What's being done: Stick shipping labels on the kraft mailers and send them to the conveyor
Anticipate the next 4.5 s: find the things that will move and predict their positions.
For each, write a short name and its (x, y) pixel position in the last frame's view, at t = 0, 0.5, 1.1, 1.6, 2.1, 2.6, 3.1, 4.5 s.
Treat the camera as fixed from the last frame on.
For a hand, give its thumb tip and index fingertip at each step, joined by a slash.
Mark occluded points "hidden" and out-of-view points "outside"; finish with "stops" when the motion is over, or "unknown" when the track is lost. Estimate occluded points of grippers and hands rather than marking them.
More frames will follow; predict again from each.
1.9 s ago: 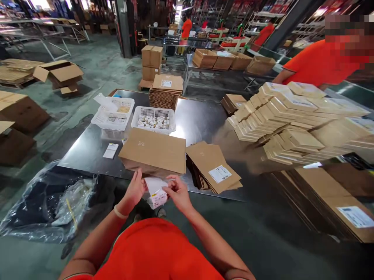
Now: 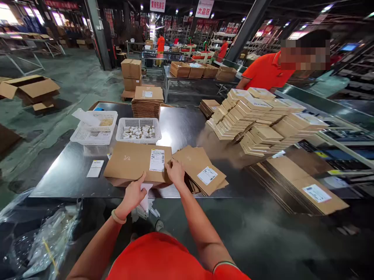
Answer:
strip of white shipping labels: (145, 196) (151, 200) (150, 209) (152, 201) (157, 188) (151, 198) hidden (152, 198)
flat kraft mailer: (139, 162) (203, 150) (203, 167) (203, 167) (203, 167) (203, 167) (203, 167) hidden
flat kraft mailer: hidden (140, 163) (140, 163) (140, 163) (140, 163) (140, 163) (138, 161) (203, 169)
left hand: (142, 189)/(144, 174) (150, 198)/(153, 193) (137, 185)/(136, 182) (158, 198)/(155, 190) (161, 199)/(159, 196) (152, 192)/(153, 184) unknown
right hand: (166, 165)/(168, 166) (217, 167)/(222, 166) (155, 206)/(157, 202) (157, 196)/(156, 197) (162, 150)/(162, 148) (166, 154)/(168, 149) (164, 160)/(170, 156) (158, 189)/(157, 190)

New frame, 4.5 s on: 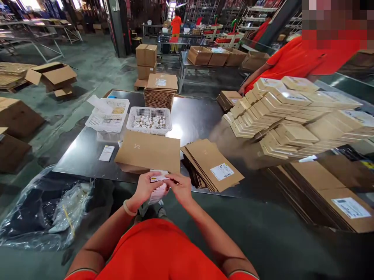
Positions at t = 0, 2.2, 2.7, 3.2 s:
strip of white shipping labels: (158, 185) (161, 189) (153, 195) (160, 191)
flat kraft mailer: (149, 151) (226, 156) (222, 163) (222, 163)
left hand: (165, 183)/(161, 175) (163, 191)/(161, 183) unknown
right hand: (164, 178)/(163, 179) (237, 174)/(246, 173) (154, 195)/(159, 190) (159, 181)/(161, 183)

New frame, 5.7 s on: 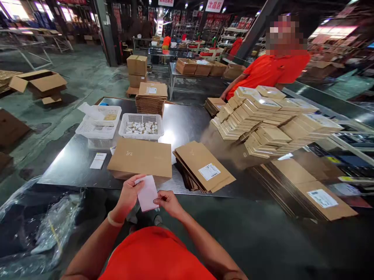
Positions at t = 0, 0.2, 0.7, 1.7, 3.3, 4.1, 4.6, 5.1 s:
strip of white shipping labels: (147, 193) (149, 193) (151, 186) (148, 189) (153, 191) (149, 190) (156, 181) (151, 194)
flat kraft mailer: (141, 157) (141, 157) (141, 157) (143, 159) hidden (206, 166) stops
left hand: (147, 180)/(146, 175) (142, 182)/(142, 174) (157, 184)/(154, 178) (150, 181)/(150, 173) (154, 197)/(155, 181) (155, 191)/(153, 184) (159, 193)/(158, 188) unknown
right hand: (151, 201)/(155, 203) (153, 186)/(156, 184) (157, 180)/(157, 183) (167, 151)/(170, 146) unknown

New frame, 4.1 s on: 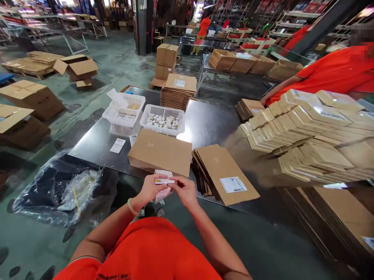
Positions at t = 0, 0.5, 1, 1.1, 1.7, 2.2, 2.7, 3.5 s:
strip of white shipping labels: (164, 184) (171, 177) (164, 189) (162, 192) (159, 178) (168, 188) (163, 197) (171, 174)
flat kraft mailer: (161, 152) (161, 152) (161, 152) (161, 152) (161, 150) (233, 175) stops
right hand: (167, 182)/(168, 181) (182, 156)/(182, 158) (171, 147)/(178, 135) (168, 149)/(174, 140) (186, 153)/(190, 152) (227, 183)/(234, 183) (165, 187)/(169, 183) (183, 151)/(183, 152)

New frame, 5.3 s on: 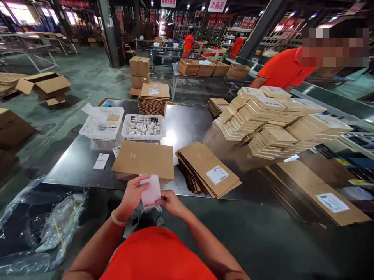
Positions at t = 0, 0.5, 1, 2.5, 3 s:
strip of white shipping labels: (151, 191) (151, 193) (158, 178) (151, 192) (150, 198)
flat kraft mailer: (144, 159) (144, 159) (144, 159) hidden (209, 166)
left hand: (150, 184)/(149, 176) (156, 191)/(154, 183) (162, 189)/(161, 185) (154, 194)/(154, 186) (140, 181)/(139, 176)
right hand: (157, 204)/(157, 200) (153, 184)/(155, 184) (166, 154)/(167, 156) unknown

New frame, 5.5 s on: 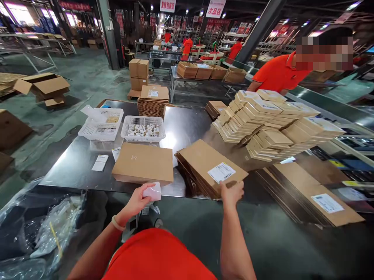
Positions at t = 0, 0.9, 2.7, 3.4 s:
strip of white shipping labels: (153, 192) (150, 194) (151, 193) (148, 202)
flat kraft mailer: (212, 165) (208, 172) (208, 172) hidden
flat kraft mailer: (144, 162) (144, 162) (198, 152) (206, 168)
left hand: (153, 198)/(156, 186) (156, 194)/(154, 185) (151, 189)/(152, 186) (140, 183)/(141, 179)
right hand: (219, 175)/(232, 176) (154, 190)/(156, 189) (213, 166)/(218, 167) (151, 195)/(153, 188)

